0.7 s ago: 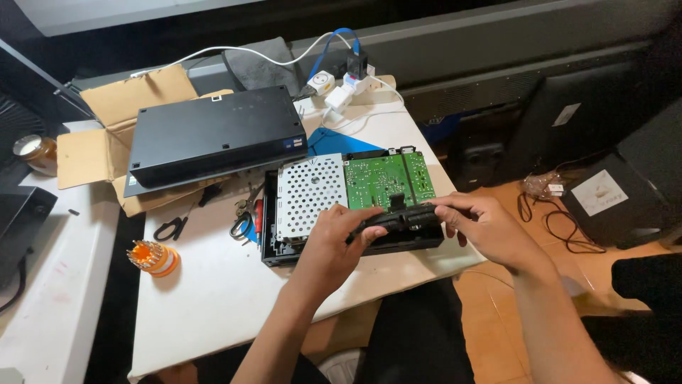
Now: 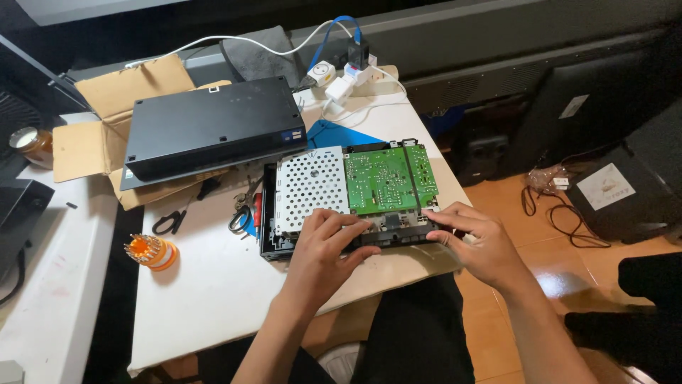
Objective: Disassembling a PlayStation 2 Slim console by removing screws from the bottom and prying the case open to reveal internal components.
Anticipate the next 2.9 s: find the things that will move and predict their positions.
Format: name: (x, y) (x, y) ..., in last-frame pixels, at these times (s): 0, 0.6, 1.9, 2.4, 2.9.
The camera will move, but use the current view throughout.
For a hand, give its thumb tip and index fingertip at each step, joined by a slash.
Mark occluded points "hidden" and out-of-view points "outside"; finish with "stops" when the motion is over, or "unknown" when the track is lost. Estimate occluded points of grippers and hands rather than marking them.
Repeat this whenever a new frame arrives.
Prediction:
left hand: (377, 248)/(371, 223) (374, 241)/(371, 221) (352, 237)/(352, 217) (363, 242)/(358, 226) (365, 252)/(361, 235)
right hand: (426, 233)/(419, 212) (422, 231)/(421, 223) (405, 233)/(395, 210) (405, 239)/(396, 218) (406, 253)/(407, 245)

